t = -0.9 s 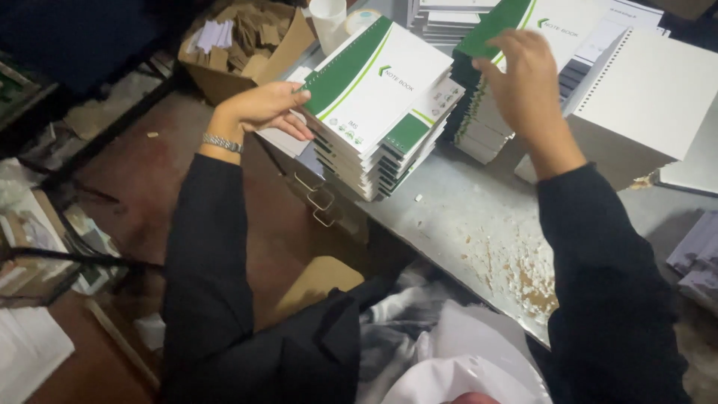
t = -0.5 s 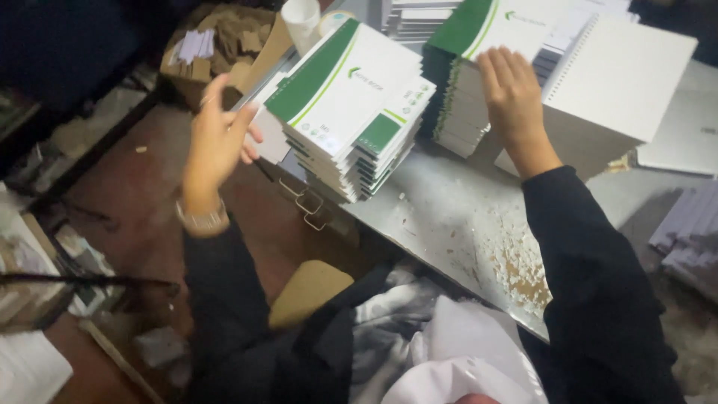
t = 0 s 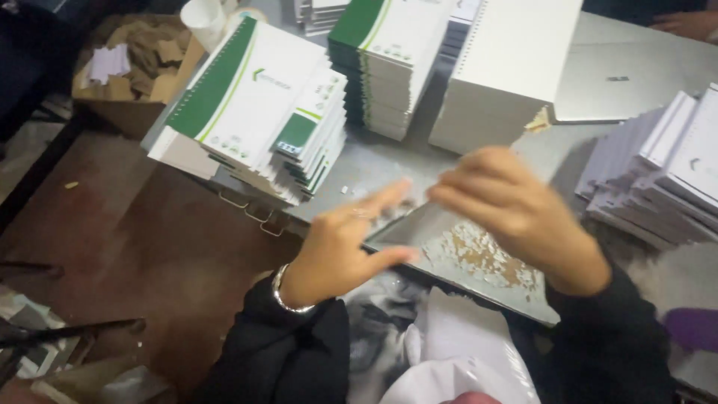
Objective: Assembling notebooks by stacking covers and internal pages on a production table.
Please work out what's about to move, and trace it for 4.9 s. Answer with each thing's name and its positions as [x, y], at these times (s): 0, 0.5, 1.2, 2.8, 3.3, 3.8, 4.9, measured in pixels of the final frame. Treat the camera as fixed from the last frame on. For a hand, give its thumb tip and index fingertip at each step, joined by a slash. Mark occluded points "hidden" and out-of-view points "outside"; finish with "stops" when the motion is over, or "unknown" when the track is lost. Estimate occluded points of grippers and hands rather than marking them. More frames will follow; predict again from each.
green and white front cover: [413, 224] [419, 221] [423, 217] [411, 201] stops
white punched back cover: [519, 39] [520, 46] [523, 243] [504, 248] [521, 242] [502, 246] [481, 247]
bundle of punched inner pages: [700, 148] [700, 148] [700, 148] hidden hidden [690, 311] [537, 231]
left hand: [407, 262]/[395, 201] [398, 236]/[392, 222] [417, 260]/[425, 273] [451, 298]/[494, 246] [510, 269]/[529, 256] [502, 286]/[517, 247] [421, 222]/[424, 253]
right hand: [448, 202]/[435, 192] [519, 98]/[516, 85] [522, 287]/[517, 287] unknown

